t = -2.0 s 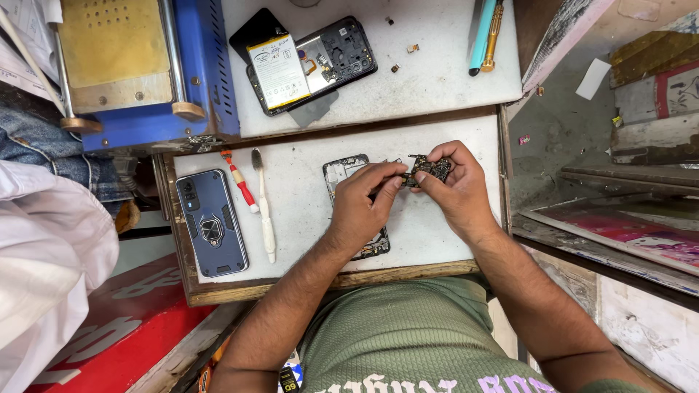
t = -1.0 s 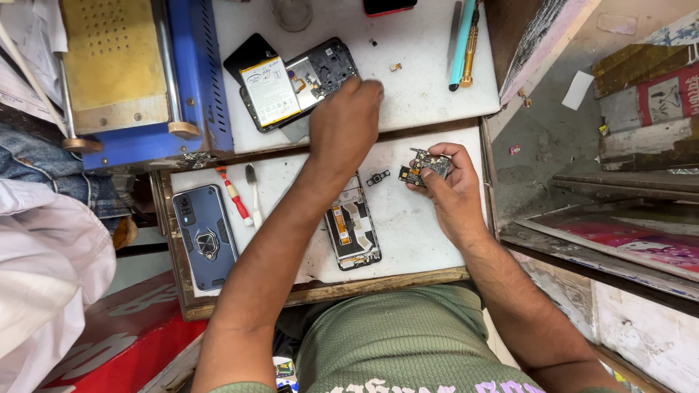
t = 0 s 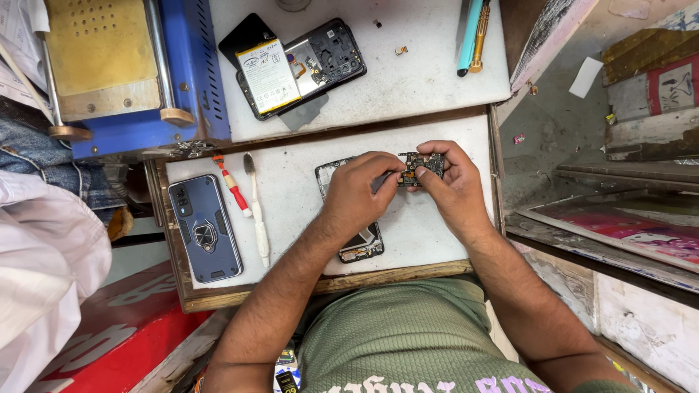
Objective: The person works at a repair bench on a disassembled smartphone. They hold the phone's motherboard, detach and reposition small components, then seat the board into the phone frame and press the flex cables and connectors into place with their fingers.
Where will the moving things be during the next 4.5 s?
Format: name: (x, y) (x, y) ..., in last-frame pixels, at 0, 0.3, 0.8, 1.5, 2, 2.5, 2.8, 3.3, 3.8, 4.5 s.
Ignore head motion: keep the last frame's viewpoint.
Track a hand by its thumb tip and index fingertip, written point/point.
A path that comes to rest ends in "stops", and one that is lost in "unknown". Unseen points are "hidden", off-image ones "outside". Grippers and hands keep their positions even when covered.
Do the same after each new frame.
phone motherboard: (422, 168) (417, 172) (418, 170) (418, 169) (419, 173) (420, 172) (425, 157) (422, 167) (435, 162) (430, 161)
left hand: (398, 176)/(402, 166) (393, 168)/(398, 159) (400, 165)/(403, 157) (403, 165)/(411, 153) (408, 166)/(415, 157) (410, 158)/(413, 145) (397, 65)/(397, 40) (368, 171)/(372, 163) (316, 186)/(313, 175) (382, 176)/(382, 164)
right hand: (418, 169)/(419, 149) (413, 174)/(418, 157) (408, 177)/(413, 144) (411, 173)/(416, 147) (416, 172)/(421, 159) (419, 170)/(425, 157) (425, 162)/(432, 142) (420, 170)/(427, 151) (431, 166)/(439, 144) (432, 163)/(435, 139)

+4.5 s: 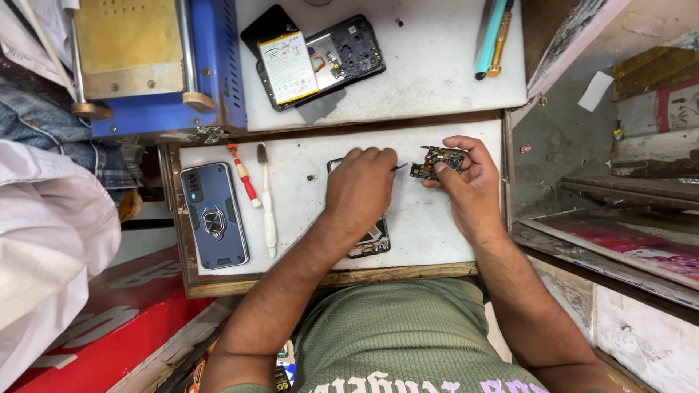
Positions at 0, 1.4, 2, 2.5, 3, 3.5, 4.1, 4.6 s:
small black camera bracket: (400, 167) (411, 155) (414, 163) (418, 161) (416, 163) (420, 162) (419, 169) (414, 170)
left hand: (390, 176)/(390, 163) (407, 168)/(404, 149) (412, 173)/(413, 151) (414, 171)/(413, 150) (414, 172)/(414, 149) (413, 172)/(411, 152) (323, 150)/(323, 128) (317, 180)/(314, 171)
right hand: (440, 165)/(445, 142) (425, 172)/(430, 149) (430, 171)/(438, 151) (433, 169)/(441, 147) (431, 168)/(438, 147) (428, 169)/(438, 145) (433, 171)/(444, 145) (428, 171)/(431, 151)

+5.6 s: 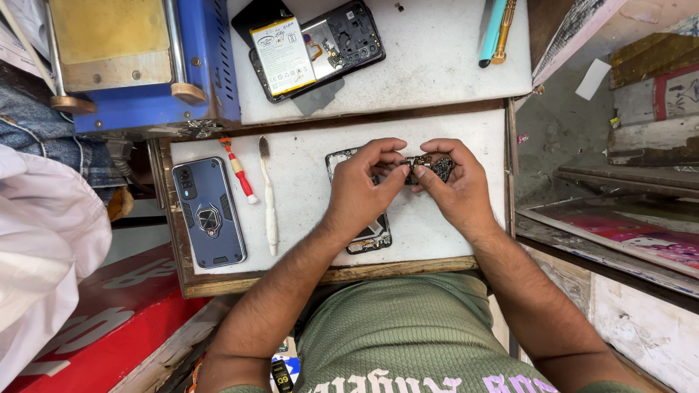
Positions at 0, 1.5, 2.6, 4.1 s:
phone motherboard: (429, 168) (437, 154) stops
tiny black camera module: (400, 8) (400, 8) (391, 159) (411, 166)
left hand: (403, 171)/(402, 145) (392, 155)/(394, 132) (386, 165)/(391, 154) (405, 170)/(406, 159)
right hand: (420, 170)/(423, 147) (433, 160)/(438, 133) (429, 161)/(438, 127) (416, 172)/(427, 135)

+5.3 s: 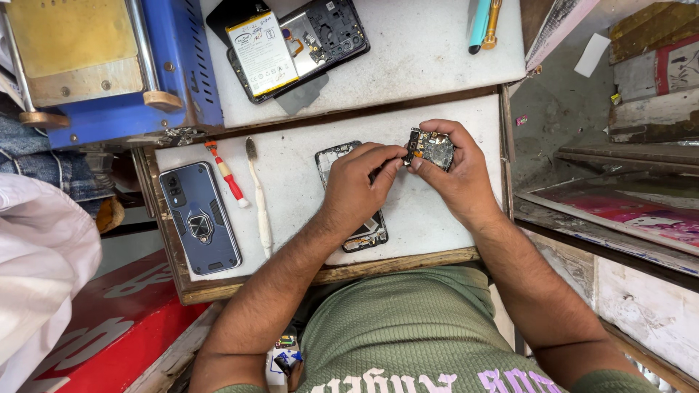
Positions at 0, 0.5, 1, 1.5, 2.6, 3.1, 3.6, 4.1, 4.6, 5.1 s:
left hand: (401, 164)/(403, 150) (403, 163)/(406, 151) (405, 163)/(408, 151) (405, 166)/(407, 152) (406, 169)/(407, 139) (409, 168)/(409, 133) (406, 164)/(409, 142) (405, 164)/(405, 145) (402, 161)/(401, 147) (401, 161)/(399, 158)
right hand: (413, 161)/(421, 128) (412, 168)/(422, 128) (418, 165)/(426, 123) (420, 165)/(424, 124) (423, 164)/(427, 121) (424, 160)/(429, 120) (431, 151)/(434, 121) (424, 152)/(431, 123) (424, 152)/(432, 117) (424, 155)/(436, 125)

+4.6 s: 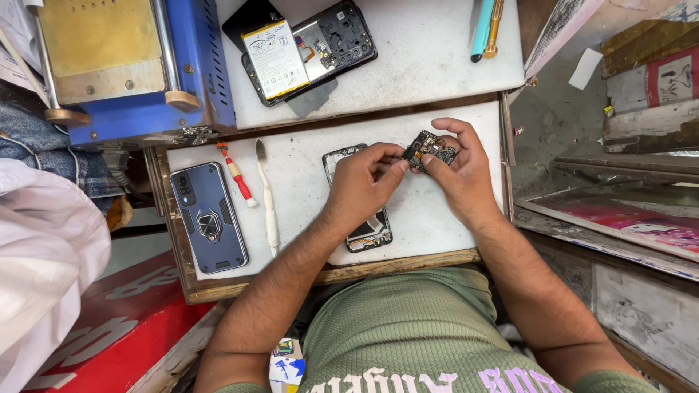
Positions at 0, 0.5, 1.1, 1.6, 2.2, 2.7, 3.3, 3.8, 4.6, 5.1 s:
phone motherboard: (429, 152) (427, 157) (428, 158) (428, 160) (426, 162) (426, 171) (426, 163) (427, 163) (420, 158) (403, 175)
left hand: (405, 166)/(403, 153) (403, 166)/(401, 163) (404, 169)/(404, 167) (403, 169)/(403, 167) (407, 168)/(407, 168) (409, 169)/(406, 168) (403, 166)/(404, 161) (408, 169)/(405, 162) (351, 202)/(339, 176) (395, 199)/(390, 153)
right hand: (426, 158)/(434, 124) (426, 160)/(437, 131) (424, 160)/(421, 158) (425, 159)/(423, 156) (432, 151)/(427, 156) (430, 153)/(422, 156) (421, 162)/(421, 136) (422, 164)/(420, 152) (420, 167)/(428, 133) (412, 172)/(410, 137)

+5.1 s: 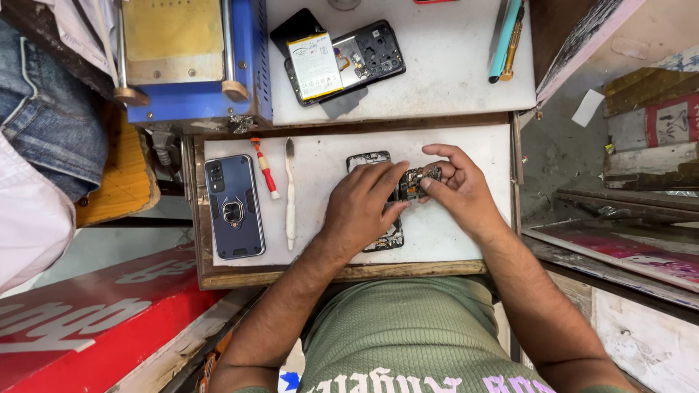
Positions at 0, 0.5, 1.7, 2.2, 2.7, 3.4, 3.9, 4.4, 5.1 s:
phone motherboard: (418, 182) (408, 184) (323, 180) stops
pinkish cleaning rag: hidden hidden hidden hidden hidden (282, 154) (355, 170) (344, 164) (326, 155)
left hand: (406, 207)/(406, 163) (400, 207)/(395, 168) (356, 207)/(342, 176) (330, 204)/(309, 178) (317, 93)/(306, 51) (289, 184)/(281, 174) (358, 177)/(347, 167) (379, 189)/(381, 176) (323, 163)/(322, 146)
right hand: (424, 184)/(424, 151) (433, 178)/(434, 151) (407, 175)/(407, 148) (404, 169)/(404, 163) (400, 168)/(402, 162) (392, 176)/(393, 168) (377, 221)/(370, 201) (382, 218)/(396, 178) (393, 199)/(410, 158)

